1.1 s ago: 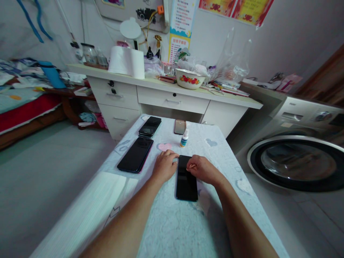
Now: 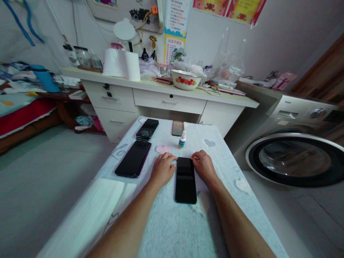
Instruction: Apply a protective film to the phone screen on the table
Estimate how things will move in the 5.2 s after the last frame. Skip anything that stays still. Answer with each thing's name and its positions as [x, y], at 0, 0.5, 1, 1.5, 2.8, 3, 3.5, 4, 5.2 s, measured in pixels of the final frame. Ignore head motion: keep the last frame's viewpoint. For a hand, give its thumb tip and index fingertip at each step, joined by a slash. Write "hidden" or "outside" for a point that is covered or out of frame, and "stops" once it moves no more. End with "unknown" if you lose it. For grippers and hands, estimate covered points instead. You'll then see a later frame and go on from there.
small cotton swab: [193, 158] [193, 162] [193, 165] [194, 170] [195, 173] [195, 173] [196, 176] [196, 167] [194, 165]
right hand: [194, 158]/[191, 159] [194, 161]/[191, 162] [195, 165]/[192, 165] [197, 171]/[193, 170] [197, 174]/[194, 174] [197, 175]/[195, 175] [197, 177]/[195, 178] [196, 168]/[194, 168] [195, 164]/[193, 165]

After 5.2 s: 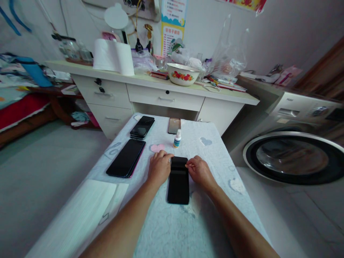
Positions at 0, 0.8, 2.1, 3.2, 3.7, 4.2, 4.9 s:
small cotton swab: [188, 166] [186, 167] [178, 168] [184, 169] [185, 170] [174, 176] [173, 176]
right hand: [188, 166]/[186, 167] [186, 167]/[183, 168] [181, 168]/[176, 169] [187, 170]/[182, 170] [188, 170]/[183, 170] [176, 176]/[172, 179] [176, 177]/[171, 179]

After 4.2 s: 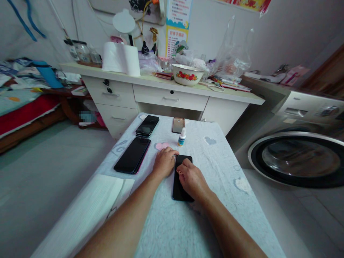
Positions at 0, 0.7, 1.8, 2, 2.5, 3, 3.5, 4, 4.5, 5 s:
small cotton swab: [180, 172] [179, 172] [192, 168] [190, 169] [178, 175] [185, 172] [194, 170] [190, 172] [180, 177] [181, 176]
right hand: [182, 172]/[178, 175] [181, 173]/[177, 175] [195, 168]/[191, 169] [192, 170]/[188, 170] [181, 176]/[177, 179] [189, 174]/[184, 175] [197, 169]/[193, 171] [193, 173]/[189, 174] [184, 178]/[180, 180] [185, 178]/[181, 179]

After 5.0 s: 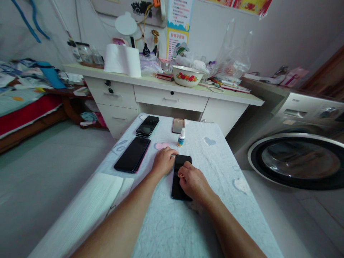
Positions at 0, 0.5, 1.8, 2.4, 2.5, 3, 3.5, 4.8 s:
small cotton swab: [180, 176] [189, 171] [176, 175] [178, 168] [178, 170] [175, 180] [175, 178] [178, 174]
right hand: [184, 177]/[180, 178] [192, 172]/[188, 173] [179, 175]/[175, 178] [180, 169]/[175, 170] [179, 170]/[175, 173] [177, 180]/[176, 186] [177, 178]/[175, 183] [180, 175]/[177, 179]

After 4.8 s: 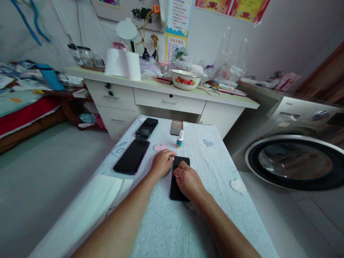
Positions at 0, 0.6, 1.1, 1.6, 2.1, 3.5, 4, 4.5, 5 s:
small cotton swab: [176, 175] [176, 184] [180, 177] [185, 174] [177, 183] [188, 173] [179, 182] [185, 176] [192, 172]
right hand: [178, 175]/[176, 179] [179, 184]/[176, 189] [183, 178]/[178, 179] [188, 175]/[182, 176] [181, 184]/[177, 188] [191, 174]/[186, 175] [182, 183]/[178, 185] [188, 177]/[183, 177] [193, 171]/[189, 172]

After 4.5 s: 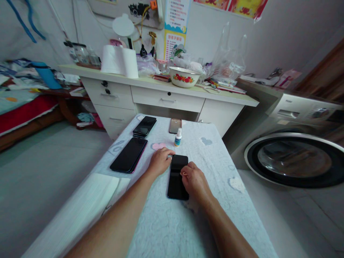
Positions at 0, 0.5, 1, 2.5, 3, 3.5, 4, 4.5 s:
small cotton swab: [183, 174] [189, 170] [190, 171] [188, 172] [190, 171] [185, 177] [179, 185] [184, 179]
right hand: [186, 176]/[181, 175] [191, 170]/[187, 171] [191, 171]/[187, 172] [190, 172]/[186, 173] [192, 172]/[188, 172] [189, 179]/[184, 180] [183, 185]/[180, 189] [187, 179]/[183, 181]

